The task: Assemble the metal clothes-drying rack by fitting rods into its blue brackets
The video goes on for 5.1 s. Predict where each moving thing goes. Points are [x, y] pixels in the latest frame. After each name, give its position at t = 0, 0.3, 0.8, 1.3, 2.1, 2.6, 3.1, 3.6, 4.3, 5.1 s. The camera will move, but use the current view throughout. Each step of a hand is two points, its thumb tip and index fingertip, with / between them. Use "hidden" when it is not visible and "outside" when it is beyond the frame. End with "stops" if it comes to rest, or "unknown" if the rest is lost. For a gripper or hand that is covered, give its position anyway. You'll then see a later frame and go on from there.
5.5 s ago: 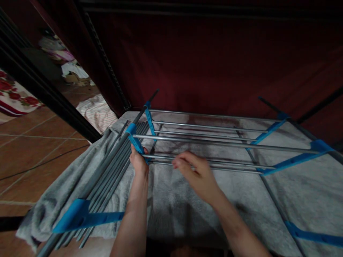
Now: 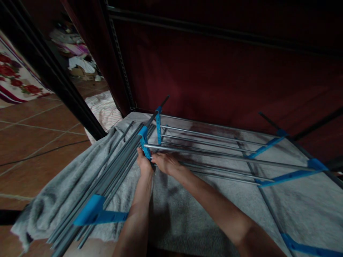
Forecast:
metal drying rack with blue brackets: [212, 161] [212, 161] [212, 161] [211, 160] [212, 158] [212, 158] [212, 158] [211, 158] [211, 159] [219, 158]
left hand: [138, 147]/[148, 153] [138, 148]/[148, 153] [141, 147]/[151, 153] [142, 148]/[151, 153] [152, 142]/[149, 137] [149, 141]/[151, 141] [149, 141]/[150, 142] [150, 140]/[151, 141] [150, 140]/[151, 140] [150, 140]/[149, 137]
right hand: [152, 161]/[151, 160] [151, 162]/[152, 161] [155, 160]/[156, 161] [154, 160]/[157, 161] [167, 146]/[167, 144] [166, 144]/[167, 144] [167, 144]/[167, 144] [164, 146]/[167, 144] [162, 145]/[166, 144] [192, 151]/[194, 148]

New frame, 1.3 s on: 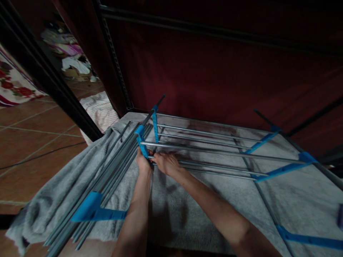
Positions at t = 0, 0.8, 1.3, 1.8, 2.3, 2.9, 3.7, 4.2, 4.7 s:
metal drying rack with blue brackets: [208, 158] [208, 155] [208, 155] [207, 155] [207, 155] [207, 155] [215, 154] [218, 155] [211, 154]
left hand: [139, 148]/[148, 152] [148, 141]/[146, 136] [145, 140]/[148, 141] [146, 140]/[147, 142] [146, 139]/[147, 140] [146, 139]/[147, 139] [147, 139]/[146, 136] unknown
right hand: [152, 159]/[154, 160] [164, 144]/[164, 143] [163, 143]/[164, 143] [163, 143]/[164, 143] [160, 144]/[163, 143] [158, 144]/[162, 142] [188, 148]/[191, 146] [186, 146]/[189, 145] [189, 170]/[189, 161]

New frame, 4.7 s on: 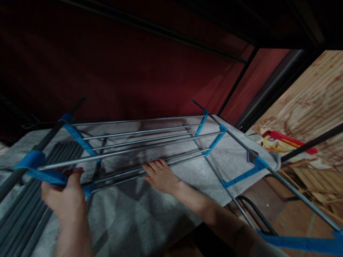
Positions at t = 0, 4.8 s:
right hand: [143, 178]/[142, 168] [211, 146]/[209, 148]

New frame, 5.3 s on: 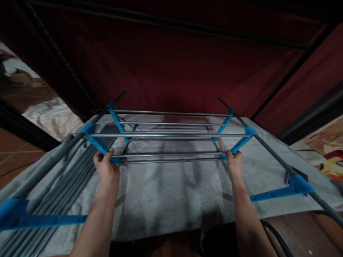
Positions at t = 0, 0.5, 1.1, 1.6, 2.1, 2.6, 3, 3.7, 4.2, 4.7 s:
grey metal rod: hidden hidden hidden [91, 184] [85, 171] [89, 166] [82, 149] [95, 174] [98, 179] [102, 180]
right hand: [229, 151]/[234, 153] [234, 154]/[241, 154] [240, 157]/[246, 156] [237, 155]/[241, 153] [236, 155]/[241, 153] [237, 154]/[241, 153] [235, 154]/[241, 153] [234, 155]/[241, 153] [237, 154]/[245, 151] [224, 150]/[226, 146]

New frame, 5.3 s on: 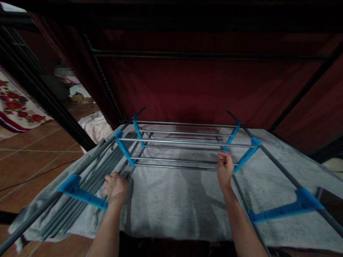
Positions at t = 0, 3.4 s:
right hand: [221, 159]/[219, 155] [185, 175]/[178, 177]

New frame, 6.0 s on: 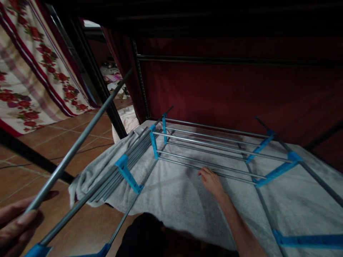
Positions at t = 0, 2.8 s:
right hand: [204, 176]/[198, 176] [252, 156]/[245, 155]

